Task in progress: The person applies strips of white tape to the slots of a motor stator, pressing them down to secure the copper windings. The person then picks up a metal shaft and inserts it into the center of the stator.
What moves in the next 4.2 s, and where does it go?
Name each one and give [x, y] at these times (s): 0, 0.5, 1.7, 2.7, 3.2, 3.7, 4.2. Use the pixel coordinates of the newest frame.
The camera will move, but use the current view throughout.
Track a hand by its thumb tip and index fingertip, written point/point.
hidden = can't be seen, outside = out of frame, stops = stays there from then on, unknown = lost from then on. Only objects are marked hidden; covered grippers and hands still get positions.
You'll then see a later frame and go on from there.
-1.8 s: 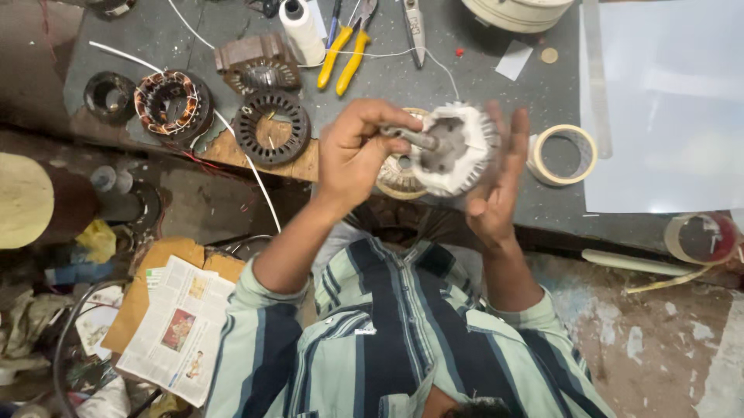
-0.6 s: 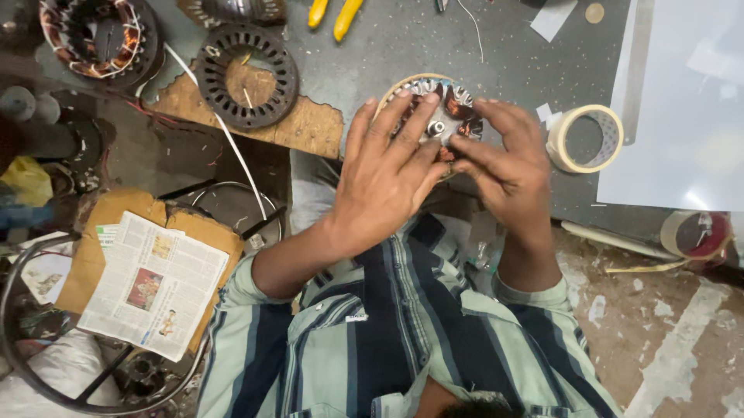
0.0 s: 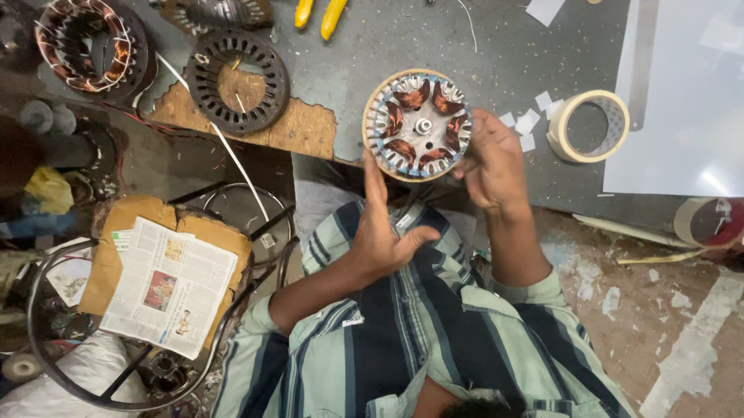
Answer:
stator with copper windings and shaft: [422, 124] [433, 122] [433, 135] [407, 141] [421, 148] [423, 140] [427, 139]
left hand: [433, 231]/[358, 150] [427, 167]/[429, 137] [452, 173]/[445, 142] [406, 156]/[356, 85] [420, 181]/[425, 157] [427, 176]/[433, 155] [424, 179]/[427, 155]
right hand: [478, 118]/[461, 118] [468, 160]/[471, 142] [472, 164]/[472, 144] [447, 177]/[436, 160] [436, 180]/[443, 160] [496, 161]/[505, 139] [460, 171]/[466, 158]

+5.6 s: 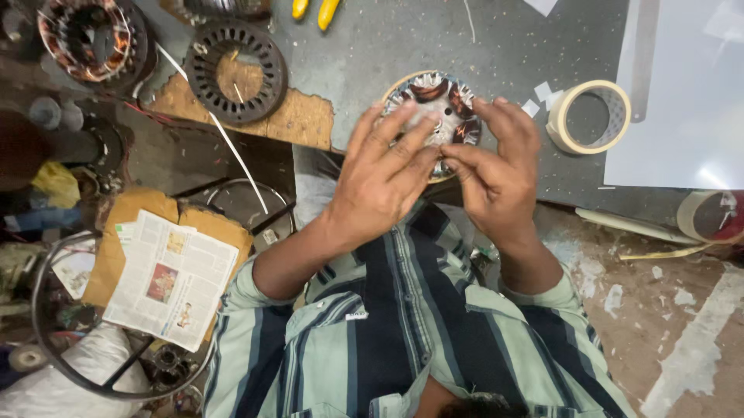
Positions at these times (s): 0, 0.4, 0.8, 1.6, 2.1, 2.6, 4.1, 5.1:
stator with copper windings and shaft: [432, 123] [439, 112] [450, 118] stops
roll of white masking tape: [589, 117] [589, 117] [589, 117] [596, 112] [599, 118] [581, 114] [610, 116] [586, 121]
left hand: [436, 165]/[439, 140] [427, 195]/[374, 126] [426, 152]/[423, 114] [384, 150]/[414, 134] [417, 144]/[418, 126] [515, 147]/[553, 101] [542, 136]/[564, 55] [557, 131]/[583, 100]
right hand: [447, 156]/[448, 145] [504, 117]/[506, 92] [475, 158]/[509, 129] [547, 156]/[553, 151] [575, 166]/[590, 150] [555, 155]/[567, 139] [533, 156]/[557, 149] [562, 138]/[575, 117]

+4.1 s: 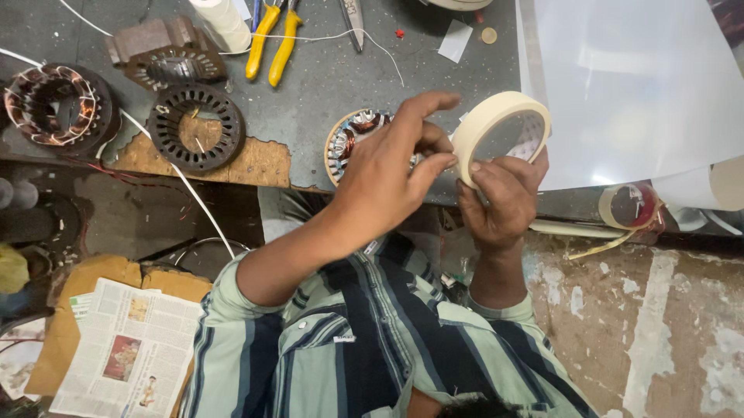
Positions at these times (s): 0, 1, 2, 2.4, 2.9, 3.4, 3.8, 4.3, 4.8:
roll of white masking tape: [501, 139] [475, 142] [497, 118] [521, 130] [517, 151] [519, 149] stops
left hand: [449, 159]/[445, 98] [458, 153]/[468, 128] [409, 162]/[391, 162] [345, 172]/[312, 156] [312, 159]/[301, 150] [275, 162]/[266, 160] [283, 163]/[289, 156] [287, 201]/[307, 179] [279, 213]/[284, 192]
right hand: [458, 180]/[472, 171] [471, 161]/[476, 143] [494, 147]/[517, 113] [519, 140]/[542, 114] [520, 150]/[539, 126] [520, 149]/[538, 125] [520, 149]/[538, 124] stops

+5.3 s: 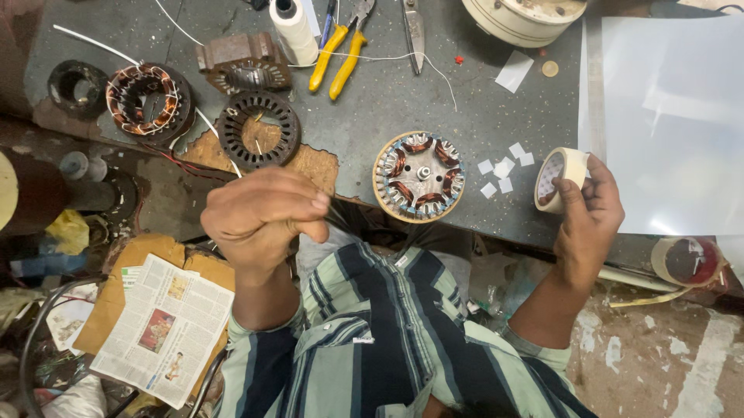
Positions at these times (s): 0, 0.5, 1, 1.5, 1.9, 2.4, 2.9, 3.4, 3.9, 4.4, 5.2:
roll of white masking tape: [561, 180] [562, 180] [554, 182] [555, 182] [553, 173] [486, 173] [564, 184] [534, 200] [533, 207] [534, 192] [509, 259]
left hand: [326, 218]/[317, 201] [281, 235]/[286, 237] [189, 294]/[191, 296] [311, 180]/[282, 151] [371, 194]/[364, 188] [463, 181]/[469, 121] [332, 165]/[292, 138] [341, 145]/[305, 113] [362, 136]/[329, 101] [364, 174]/[338, 135] [391, 195]/[378, 175]
right hand: [563, 179]/[584, 157] [569, 180]/[589, 158] [561, 182]/[581, 160] [558, 181]/[581, 159] [546, 185]/[572, 155] [470, 212]/[502, 164] [555, 220]/[578, 196] [541, 227]/[542, 207] [533, 245]/[537, 227] [508, 223]/[524, 208] [478, 291]/[496, 273]

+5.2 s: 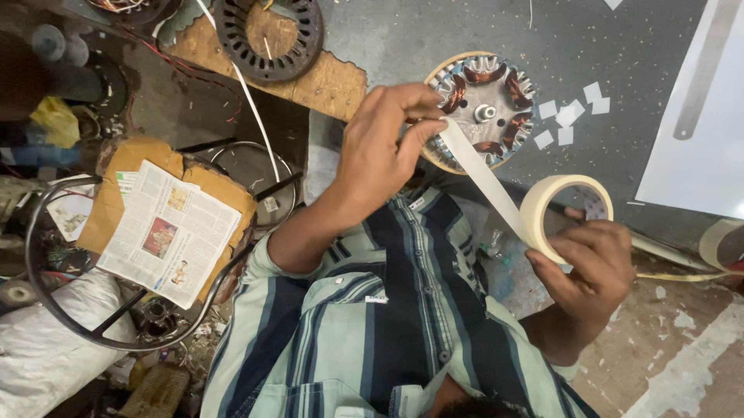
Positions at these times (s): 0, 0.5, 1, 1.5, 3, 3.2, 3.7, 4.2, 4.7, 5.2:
roll of white masking tape: [566, 219] [638, 171] [663, 80] [642, 157] [654, 160] [740, 168] outside [590, 187] [586, 213] [539, 239]
left hand: [440, 124]/[430, 96] [444, 118]/[421, 63] [439, 119]/[423, 80] [472, 210]/[472, 167] [562, 81]/[610, 25] [568, 183]/[643, 133] [576, 191]/[592, 164] [417, 145]/[428, 116] [435, 124]/[443, 99] [440, 122]/[434, 100]
right hand: [518, 248]/[546, 233] [579, 195]/[603, 185] [608, 134]/[629, 109] [591, 199]/[616, 180] [596, 203]/[626, 183] [651, 215]/[695, 190] [695, 241]/outside [549, 229]/[570, 205] [545, 250]/[570, 230] [514, 292]/[521, 267]

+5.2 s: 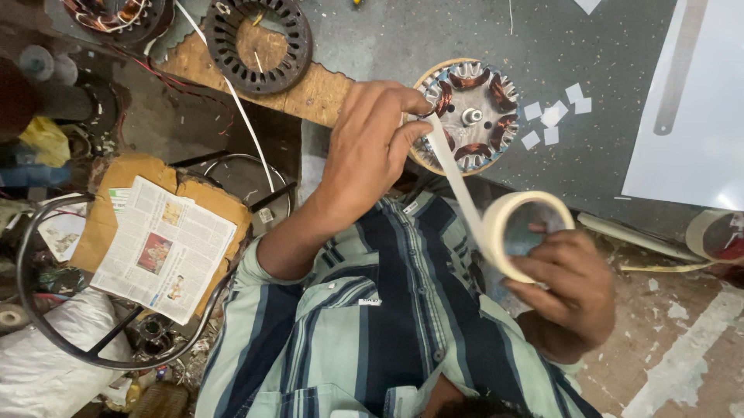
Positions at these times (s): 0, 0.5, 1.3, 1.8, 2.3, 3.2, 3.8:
stator with copper windings and shaft: [468, 117] [468, 117] [468, 116] [469, 120] [465, 118] [472, 133] [474, 133]
roll of white masking tape: [527, 236] [596, 198] [643, 165] [647, 87] [639, 79] [569, 185] [622, 133]
left hand: [425, 126]/[418, 106] [428, 145]/[426, 127] [452, 176]/[433, 161] [454, 171]/[432, 160] [425, 167]/[388, 128] [453, 227]/[453, 186] [440, 194]/[447, 184]
right hand: [505, 289]/[510, 264] [550, 225]/[573, 217] [581, 197]/[611, 182] [579, 135]/[605, 114] [574, 126]/[595, 108] [541, 234]/[557, 210] [564, 168]/[589, 148]

